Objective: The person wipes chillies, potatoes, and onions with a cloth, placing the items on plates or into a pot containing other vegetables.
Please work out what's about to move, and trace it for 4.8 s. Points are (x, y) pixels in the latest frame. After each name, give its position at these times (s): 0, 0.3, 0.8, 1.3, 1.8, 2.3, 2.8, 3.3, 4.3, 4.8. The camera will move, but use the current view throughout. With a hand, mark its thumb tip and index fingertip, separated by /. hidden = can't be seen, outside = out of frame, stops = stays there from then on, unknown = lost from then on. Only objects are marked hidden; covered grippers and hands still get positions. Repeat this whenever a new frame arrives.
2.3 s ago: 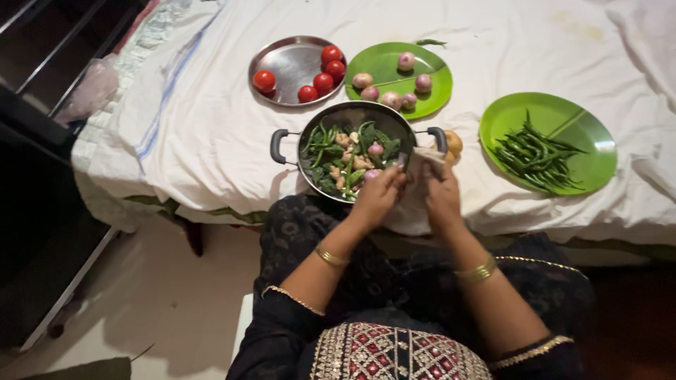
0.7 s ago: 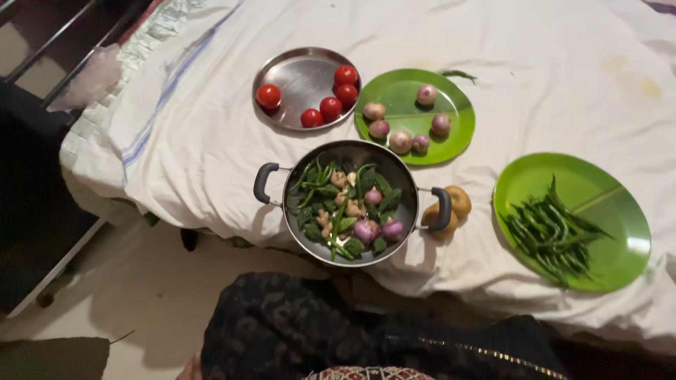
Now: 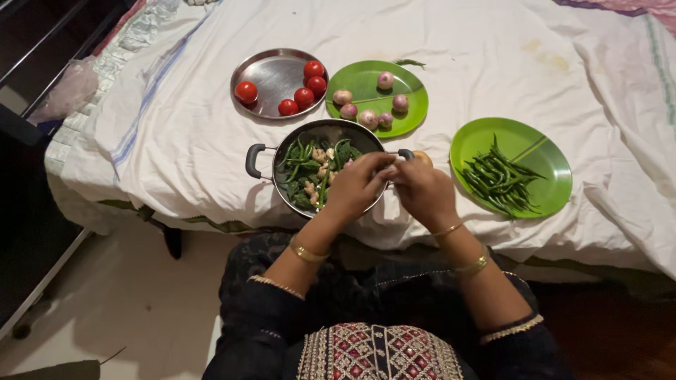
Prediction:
small white cloth: (399, 161) (384, 189) (396, 186) (405, 182) (420, 193) (395, 208) (429, 191) (385, 194) (386, 202) (512, 162)
straight green chilli: hidden (373, 185) (381, 183) (378, 176) (376, 157) (409, 186) (394, 174) (381, 188) (403, 179) (554, 129)
left hand: (392, 175)/(394, 159) (374, 194)/(374, 189) (368, 190)/(368, 185) (361, 179)/(360, 179) (354, 169)/(352, 169) (381, 196)/(380, 190) (368, 184)/(365, 180) (372, 194)/(376, 189) (371, 184)/(371, 185) (347, 163)/(345, 158)
right hand: (396, 180)/(395, 165) (392, 195)/(377, 177) (384, 189)/(394, 184) (393, 183)/(392, 180) (428, 171)/(414, 170) (398, 184)/(390, 185) (432, 169)/(429, 167) (383, 202)/(379, 180) (385, 194)/(379, 179) (514, 137)/(509, 135)

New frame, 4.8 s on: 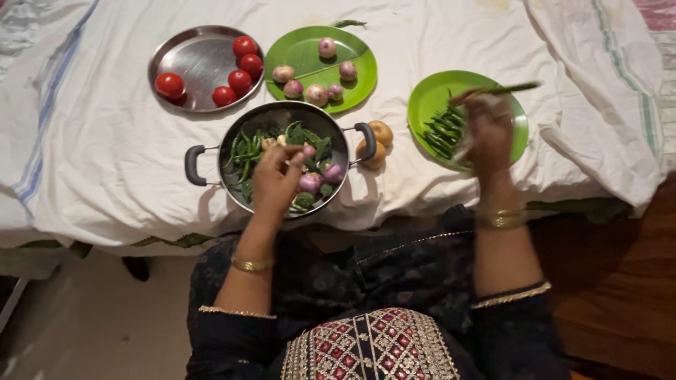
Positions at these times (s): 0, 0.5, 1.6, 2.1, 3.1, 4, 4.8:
small white cloth: (471, 129) (489, 129) (451, 137) (419, 153) (354, 179) (371, 185) (368, 180)
black two-handled pot of vegetables: (283, 159) (295, 159) (225, 177) stops
green plate of onions: (321, 70) (321, 70) (321, 70) (320, 84) (322, 108) stops
straight green chilli: (507, 89) (468, 113) hidden hidden hidden hidden hidden
round yellow-brown potato: (371, 154) (371, 154) (371, 154) (371, 154) (365, 167) (358, 168) (358, 167)
oval yellow-brown potato: (380, 135) (380, 135) (380, 135) (380, 135) (377, 156) stops
left hand: (302, 157)/(300, 152) (226, 155)/(199, 151) (244, 140)/(227, 129) (310, 131)/(314, 114) (348, 150)/(345, 149) (245, 100)/(242, 96) (266, 101)/(245, 107)
right hand: (470, 102)/(464, 101) (478, 129)/(488, 126) (449, 138)/(447, 127) (420, 155)/(414, 140) (358, 190)/(359, 158) (359, 191)/(371, 153) (360, 186)/(367, 155)

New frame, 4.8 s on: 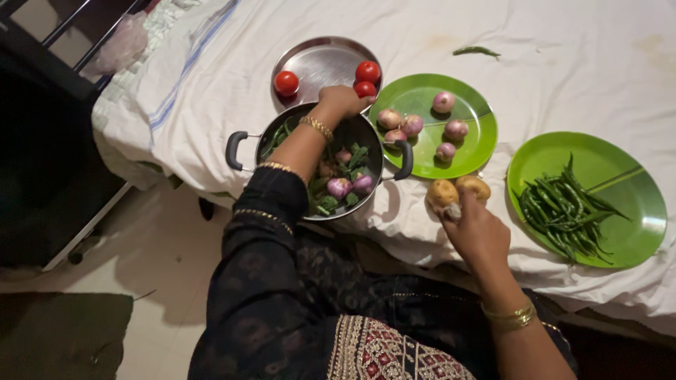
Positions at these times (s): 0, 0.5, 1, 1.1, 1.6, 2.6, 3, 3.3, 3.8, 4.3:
small white cloth: (451, 212) (441, 217) (431, 226) (431, 227) (449, 218) (430, 216) (422, 218) (441, 219) (497, 205) (422, 223)
long curved green chilli: hidden hidden hidden hidden hidden (414, 211) (478, 209) (466, 206) (446, 188) (457, 219)
left hand: (375, 103)/(353, 102) (331, 160)/(322, 157) (323, 185)/(316, 163) (324, 180)/(312, 154) (321, 159)/(312, 147) (413, 216)/(423, 205) (411, 212)/(413, 204) (407, 206)/(405, 202) (399, 193)/(398, 190) (410, 208)/(412, 201)
right hand: (440, 216)/(460, 187) (425, 212)/(446, 191) (411, 225)/(431, 202) (410, 225)/(430, 203) (435, 213)/(454, 190) (424, 219)/(426, 190) (432, 220)/(423, 198) (449, 218)/(439, 198) (497, 200)/(500, 192) (421, 230)/(428, 201)

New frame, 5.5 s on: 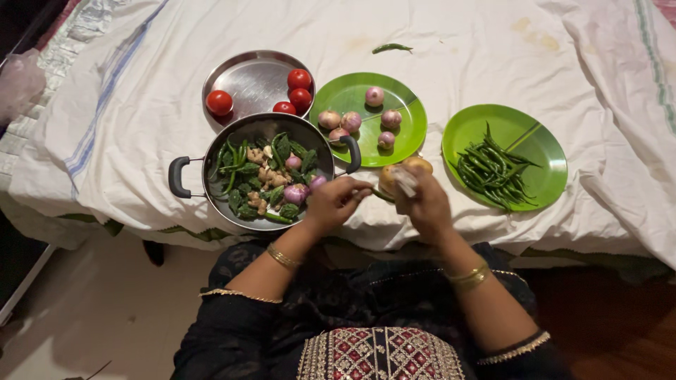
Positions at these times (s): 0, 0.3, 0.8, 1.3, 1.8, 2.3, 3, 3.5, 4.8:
small white cloth: (405, 183) (382, 190) (383, 192) (447, 163) (403, 197) (457, 177) (403, 206) (476, 177) (413, 187)
long curved green chilli: (384, 196) (376, 206) (365, 182) (342, 156) (425, 182) (416, 181) (413, 165) (407, 166) (406, 161)
left hand: (368, 193)/(368, 187) (372, 197)/(373, 189) (348, 173)/(346, 169) (324, 156)/(329, 154) (376, 199)/(377, 196) (379, 205)/(379, 201) (374, 204)/(374, 202) (371, 201)/(372, 198) (365, 194)/(365, 189)
right hand: (403, 187)/(400, 170) (378, 201)/(376, 174) (385, 198)/(380, 179) (432, 163)/(429, 159) (387, 189)/(383, 195) (452, 157)/(444, 160) (390, 185)/(390, 193) (476, 146)/(472, 154) (409, 174)/(402, 170)

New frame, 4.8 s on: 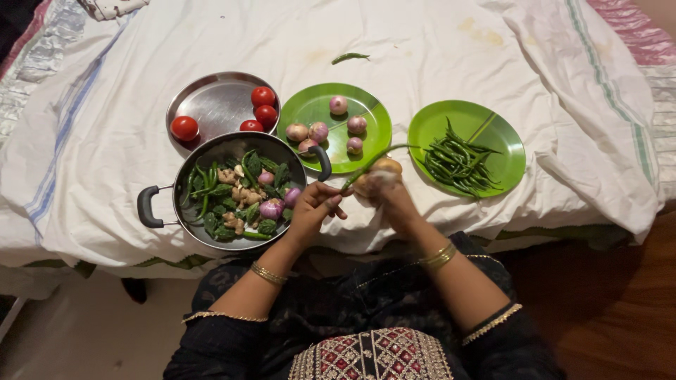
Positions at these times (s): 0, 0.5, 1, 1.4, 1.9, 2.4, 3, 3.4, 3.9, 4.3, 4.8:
small white cloth: (381, 186) (442, 143) (489, 152) (488, 154) (492, 147) (488, 142) (481, 145) (458, 152) (366, 188) (365, 194) (381, 182)
long curved green chilli: (373, 161) (448, 119) (466, 126) hidden hidden hidden hidden hidden hidden hidden hidden
dark green chilli: hidden hidden hidden hidden hidden hidden (195, 173) (217, 151) (339, 169) (355, 179) (355, 191)
left hand: (336, 199)/(336, 194) (326, 185)/(328, 181) (264, 187)/(253, 180) (263, 192)/(255, 184) (253, 185)/(250, 183) (215, 178)/(201, 175) (207, 184)/(202, 184) (204, 173)/(197, 171) (329, 183)/(336, 184) (341, 199)/(347, 199) (341, 201)/(343, 197)
right hand: (375, 174)/(369, 170) (426, 150)/(428, 142) (473, 160)/(492, 159) (472, 163)/(492, 162) (478, 152)/(494, 156) (472, 141)/(480, 141) (465, 147)/(477, 149) (443, 149)/(447, 148) (355, 188)/(356, 172) (345, 193)/(343, 189) (366, 174)/(362, 176)

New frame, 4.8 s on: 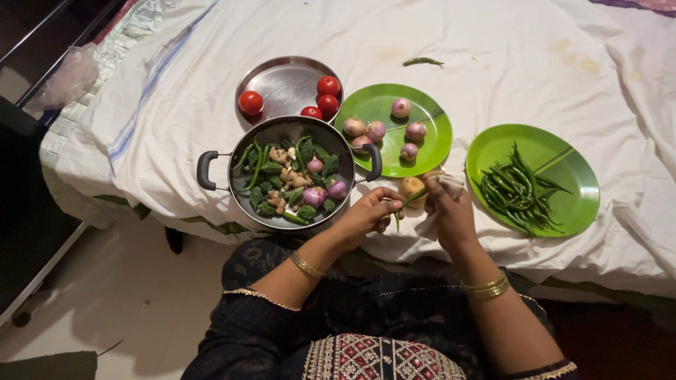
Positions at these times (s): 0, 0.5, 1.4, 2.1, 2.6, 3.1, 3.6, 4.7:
small white cloth: (444, 193) (421, 203) (404, 212) (422, 199) (432, 191) (438, 189) (438, 192) (441, 195)
dark green chilli: (415, 196) (421, 188) (417, 191) (419, 181) (413, 184) (413, 187) (415, 189) (418, 198)
left hand: (399, 203)/(399, 200) (397, 202)/(399, 201) (396, 203)/(400, 187) (400, 204)/(397, 193) (401, 206)/(398, 196) (401, 208)/(398, 198) (401, 208)/(399, 199) (394, 221)/(397, 218)
right hand: (431, 182)/(424, 183) (404, 195)/(399, 197) (398, 210)/(402, 200) (413, 197)/(422, 187) (421, 189)/(429, 181) (426, 187)/(434, 179) (426, 189)/(435, 182) (429, 192)/(436, 184)

